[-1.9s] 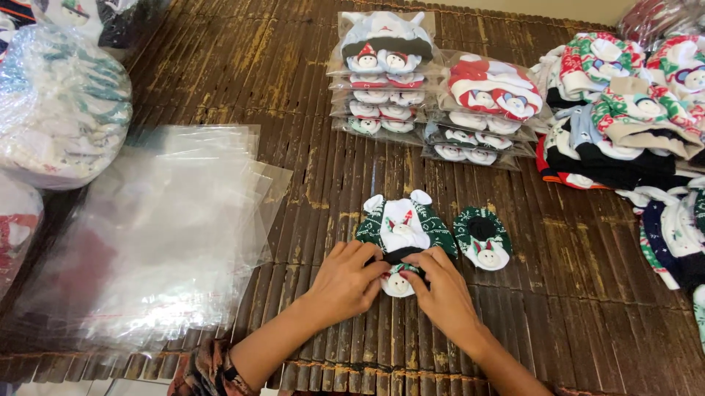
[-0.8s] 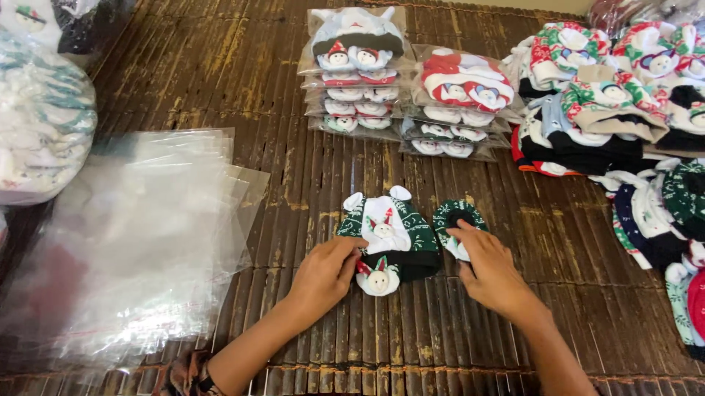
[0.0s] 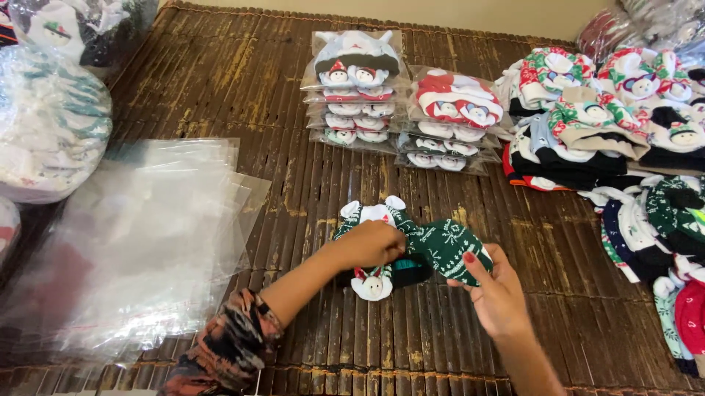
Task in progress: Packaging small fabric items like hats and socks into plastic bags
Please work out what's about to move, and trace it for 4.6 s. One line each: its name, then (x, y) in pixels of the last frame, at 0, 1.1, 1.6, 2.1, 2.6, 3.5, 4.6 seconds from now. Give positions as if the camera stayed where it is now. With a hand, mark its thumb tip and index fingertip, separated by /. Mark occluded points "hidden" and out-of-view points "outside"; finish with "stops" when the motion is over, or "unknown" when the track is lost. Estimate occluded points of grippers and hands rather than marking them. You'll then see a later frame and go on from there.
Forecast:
green snowman bootie: (456, 252) (416, 284) (415, 282) (412, 287) (417, 281) hidden (412, 283)
left hand: (391, 253)/(395, 252) (387, 267)/(398, 261) (398, 276)/(400, 268) (404, 282)/(403, 271) (378, 252)/(382, 248) (357, 289)/(357, 285) (381, 274)/(379, 267)
right hand: (470, 257)/(470, 251) (442, 295)/(420, 276) (423, 277)/(426, 271) (419, 286)/(423, 280) (431, 270)/(433, 256) (387, 280)/(386, 262) (410, 276)/(402, 263)

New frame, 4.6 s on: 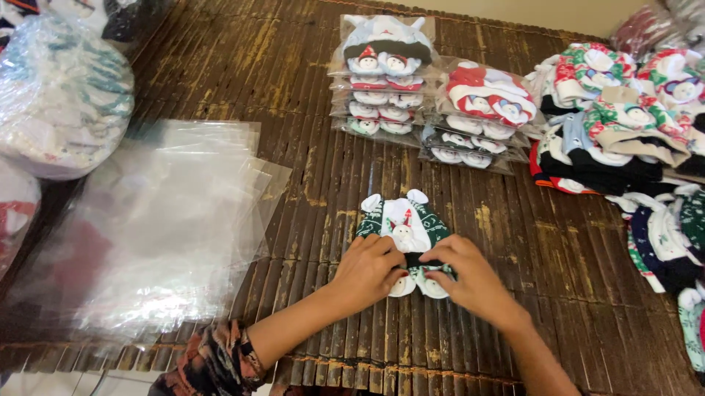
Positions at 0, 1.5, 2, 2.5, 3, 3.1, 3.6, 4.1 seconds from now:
green snowflake baby hat: (403, 230) (410, 240) (410, 240) (410, 240) (410, 240) (410, 240) (405, 239) (488, 294)
green snowman bootie: (400, 284) (399, 286) (399, 286) (399, 286) (399, 286) (399, 286) (393, 285) (499, 353)
green snowman bootie: (433, 283) (439, 284) (439, 284) (439, 284) (439, 284) (439, 284) (430, 284) (534, 345)
clear plastic bag: hidden (169, 231) (173, 234) (333, 180) (383, 179) (384, 185) (372, 186) (373, 209)
left hand: (401, 272)/(399, 265) (192, 246)/(190, 246) (194, 222)/(190, 222) (364, 223)/(365, 192) (371, 223)/(374, 225) (363, 221)/(369, 225) (384, 230)/(387, 224) (399, 249)/(404, 250)
right hand: (431, 276)/(423, 262) (462, 257)/(454, 250) (450, 265)/(443, 256) (366, 235)/(361, 239) (451, 213)/(440, 226) (459, 224)/(466, 237) (401, 247)/(420, 234) (500, 296)/(499, 265)

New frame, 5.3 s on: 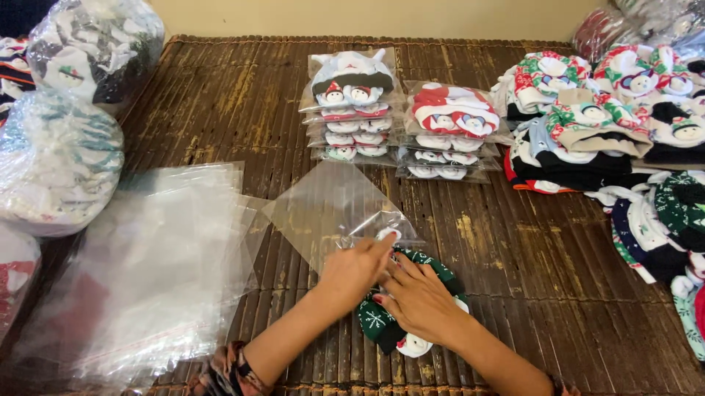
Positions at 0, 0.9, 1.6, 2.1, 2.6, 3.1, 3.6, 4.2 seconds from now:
green snowflake baby hat: (408, 286) (400, 282) (383, 282) (395, 271) (391, 268) (374, 242) (367, 249) (369, 261)
green snowman bootie: (413, 344) (413, 335) (401, 331) (403, 324) (409, 319) (364, 288) (362, 293) (369, 314)
green snowman bootie: hidden (442, 313) (426, 302) (436, 301) (441, 294) (401, 283) (396, 286) (402, 307)
clear plastic bag: (342, 222) (346, 227) (342, 228) (367, 230) (368, 233) (361, 219) (363, 236) (370, 258)
left hand: (388, 256)/(390, 232) (406, 295)/(399, 261) (387, 281)/(398, 253) (395, 309)/(405, 281) (393, 338)/(385, 279) (346, 295)/(356, 256) (337, 280)/(340, 282) (358, 323)/(368, 302)
right hand: (383, 300)/(383, 280) (437, 300)/(455, 278) (415, 283)/(412, 261) (441, 291)/(443, 266) (464, 288)/(452, 235) (430, 279)/(420, 244) (423, 276)/(423, 264) (420, 313)/(416, 292)

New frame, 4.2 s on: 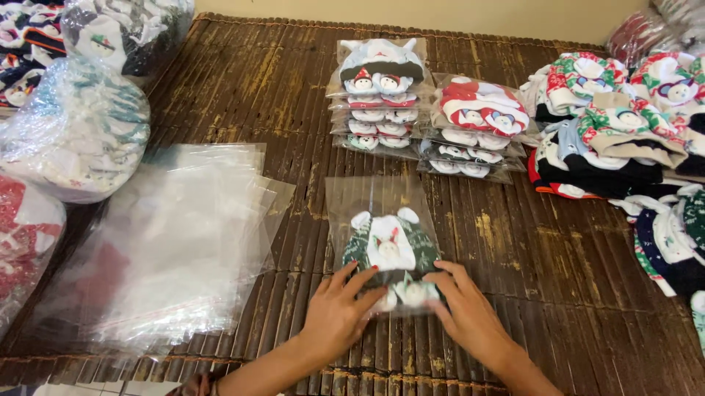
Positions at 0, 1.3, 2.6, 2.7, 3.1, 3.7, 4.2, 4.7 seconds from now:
green snowflake baby hat: (389, 244) (388, 218) (385, 203) (385, 203) (386, 200) (390, 215) (389, 208) (406, 206)
green snowman bootie: (382, 298) hidden (372, 241) (372, 242) (372, 240) (375, 254) (380, 250) (393, 253)
green snowman bootie: (415, 294) hidden (409, 240) (409, 242) (409, 239) (413, 252) (415, 245) (430, 249)
clear plastic bag: (384, 244) (387, 227) (388, 234) (390, 237) (389, 233) (391, 228) (387, 224) (404, 220)
left hand: (369, 307)/(381, 287) (392, 287)/(414, 264) (336, 252)/(327, 223) (337, 250)/(328, 233) (342, 257)/(341, 254) (342, 271)/(344, 265) (354, 240)/(337, 222) (374, 247)/(366, 217)
right hand: (431, 302)/(428, 281) (378, 287)/(376, 257) (445, 245)/(445, 250) (445, 246)/(444, 250) (441, 243)/(437, 249) (444, 269)/(439, 268) (447, 219)/(456, 217) (441, 234)/(451, 203)

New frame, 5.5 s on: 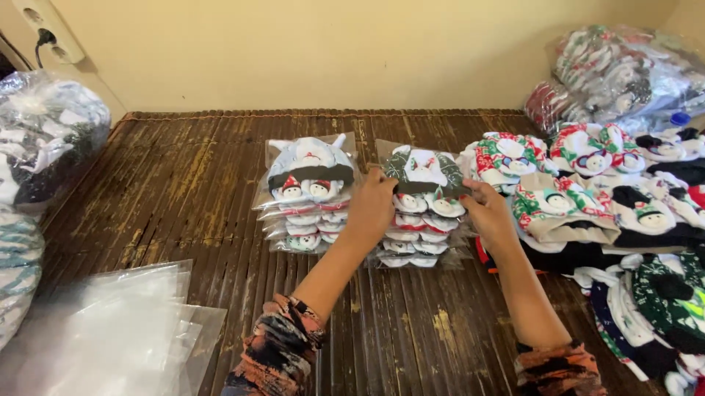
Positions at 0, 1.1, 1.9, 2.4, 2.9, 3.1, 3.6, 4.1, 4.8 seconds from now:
beige, red and green baby hat: (564, 215) (564, 215) (564, 215) (553, 210) (573, 254) (604, 299) (571, 383) (552, 379) (500, 301)
red and green snowman bootie: (544, 198) (544, 198) (544, 198) (534, 196) (556, 239) (580, 279) (532, 359) (531, 363) (432, 386)
red and green snowman bootie: (592, 200) (592, 200) (592, 200) (580, 199) (598, 238) (628, 282) (602, 365) (607, 373) (487, 384)
stack of hats, light blue and black: (545, 253) (545, 253) (545, 253) (537, 241) (553, 291) (580, 340) outside outside outside
left hand: (388, 199)/(394, 184) (405, 219)/(403, 200) (407, 323)/(414, 305) (424, 355)/(433, 340) (541, 341)/(543, 291) (601, 364)/(608, 297) outside outside/(527, 394) (365, 355)/(397, 359)
right hand: (460, 199)/(464, 184) (450, 193)/(468, 174) (494, 287)/(479, 258) (487, 267)/(482, 259) (490, 315)/(483, 289) (479, 349)/(470, 325) outside outside/(525, 359) (514, 302)/(505, 282)

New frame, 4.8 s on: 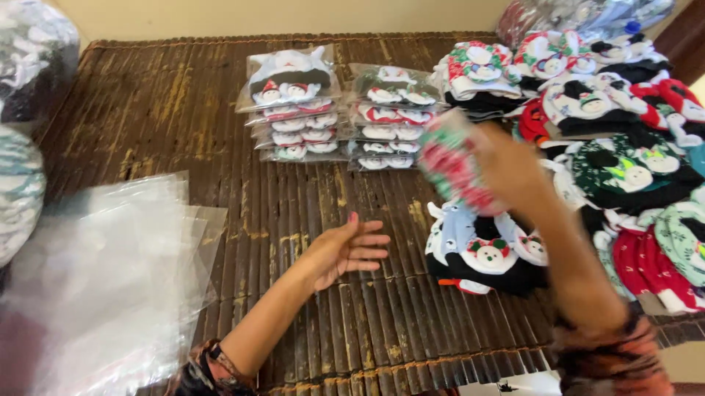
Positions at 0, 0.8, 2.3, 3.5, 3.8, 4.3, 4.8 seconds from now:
beige, red and green baby hat: (460, 165) (344, 273) (326, 239) (319, 237) (320, 238) (313, 237) (300, 227)
red and green snowman bootie: (405, 223) (332, 256) hidden hidden hidden (311, 275) (301, 262)
red and green snowman bootie: (444, 219) (373, 245) (398, 232) stops
left hand: (353, 214)/(379, 224) (336, 266)/(333, 228) (315, 269)/(324, 256) (333, 260)/(342, 243) (328, 270)/(341, 255) (301, 244)/(276, 217) (288, 238)/(275, 208)
right hand: (469, 155)/(464, 145) (380, 265)/(367, 244) (370, 239)/(367, 235) (338, 280)/(334, 265) (332, 292)/(327, 274) (351, 270)/(346, 257) (335, 266)/(325, 253)

